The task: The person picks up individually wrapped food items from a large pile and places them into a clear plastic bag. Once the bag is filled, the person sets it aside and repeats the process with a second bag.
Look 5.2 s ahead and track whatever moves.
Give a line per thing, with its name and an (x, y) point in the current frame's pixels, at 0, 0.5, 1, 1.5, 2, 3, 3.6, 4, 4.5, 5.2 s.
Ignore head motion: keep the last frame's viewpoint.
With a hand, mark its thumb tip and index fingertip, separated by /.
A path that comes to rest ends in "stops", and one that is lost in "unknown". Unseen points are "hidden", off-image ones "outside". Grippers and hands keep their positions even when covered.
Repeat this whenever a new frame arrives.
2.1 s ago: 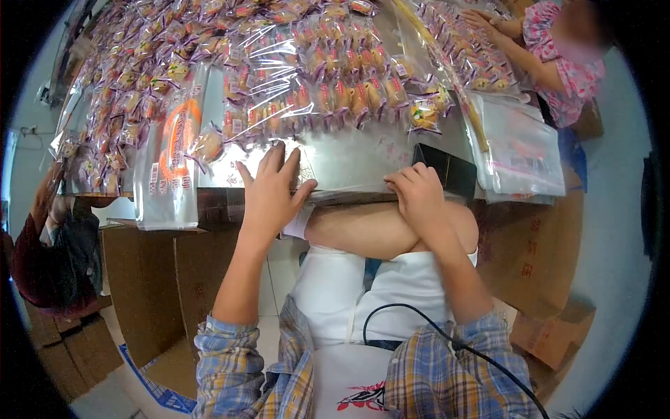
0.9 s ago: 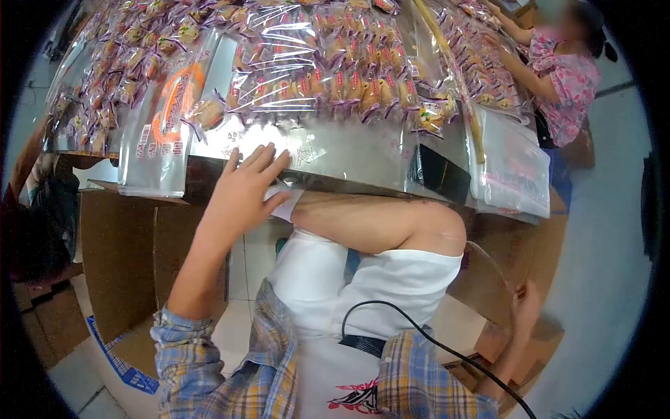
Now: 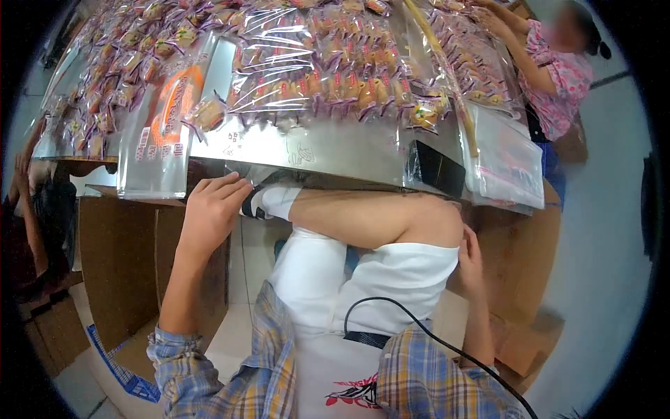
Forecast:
clear plastic bag of wrapped snacks: (319, 75) (313, 79) (318, 80) (326, 77) (323, 78) (330, 109) (316, 103) (317, 116) (320, 130) (317, 133)
thin adhesive backing strip: (464, 245) (470, 219) hidden hidden hidden hidden hidden hidden hidden hidden
left hand: (235, 199)/(246, 186) (225, 203)/(235, 191) (230, 204)/(238, 195) (225, 174)/(221, 154) (241, 187)/(245, 179) (231, 123)/(225, 130) (225, 115)/(224, 122) (221, 113)/(216, 126) (227, 133)/(219, 146) (215, 156)/(217, 156)
right hand: (462, 238)/(457, 228) (459, 239)/(478, 227) (428, 285)/(432, 279) (466, 201)/(472, 175) (419, 185)/(413, 175) (418, 122)/(421, 131) (409, 112)/(414, 121) (415, 112)/(416, 121) (414, 128)/(420, 136) (405, 133)/(405, 139)

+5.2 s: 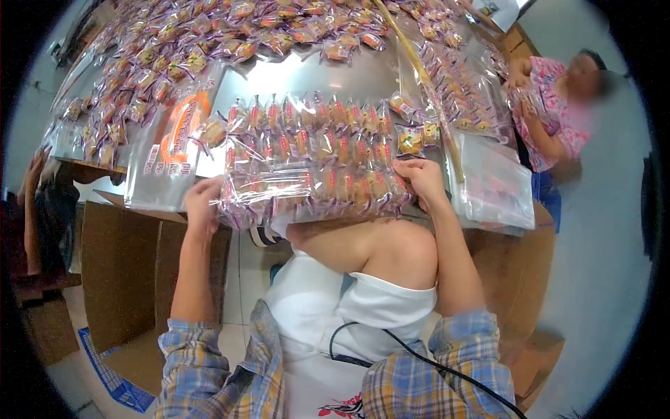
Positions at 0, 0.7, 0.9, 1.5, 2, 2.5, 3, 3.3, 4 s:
left hand: (218, 178)/(220, 178) (216, 178)/(220, 182) (209, 171)/(215, 178) (202, 171)/(208, 178) (202, 169)/(209, 173) (210, 172)/(212, 175) (181, 159)/(189, 170) (214, 178)/(217, 190) (216, 162)/(220, 171)

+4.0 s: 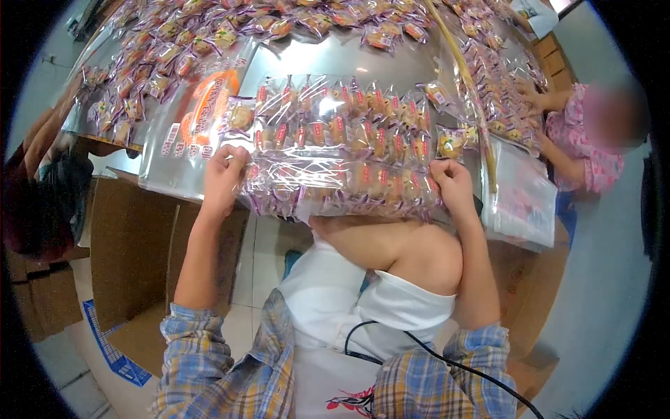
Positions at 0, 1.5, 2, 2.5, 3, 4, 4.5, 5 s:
clear plastic bag of wrapped snacks: (340, 149) (346, 157) (349, 156) (350, 157) (354, 155) (354, 155) (350, 156) (363, 207)
left hand: (243, 147)/(246, 156) (233, 150)/(228, 150) (249, 165)/(239, 160) (251, 152)/(252, 179) (340, 168)/(254, 134) (319, 165)/(286, 123) (321, 223)/(312, 166) (256, 218)/(187, 174)
right hand: (429, 165)/(429, 171) (439, 160)/(434, 161) (432, 176)/(426, 178) (426, 185)/(422, 187) (363, 170)/(439, 149) (410, 177)/(439, 145) (395, 228)/(426, 175) (470, 223)/(494, 190)

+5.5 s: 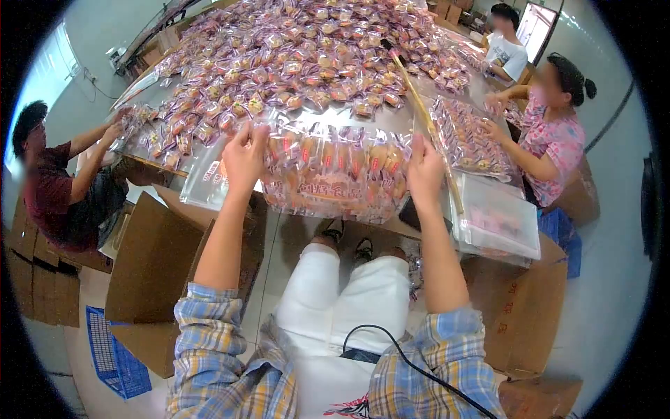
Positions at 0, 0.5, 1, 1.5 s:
left hand: (266, 124)/(257, 127) (255, 111)/(261, 126) (266, 134)/(258, 114) (264, 144)/(246, 128)
right hand: (413, 134)/(413, 143) (413, 126)/(414, 139) (406, 148)/(407, 155) (408, 154)/(415, 155)

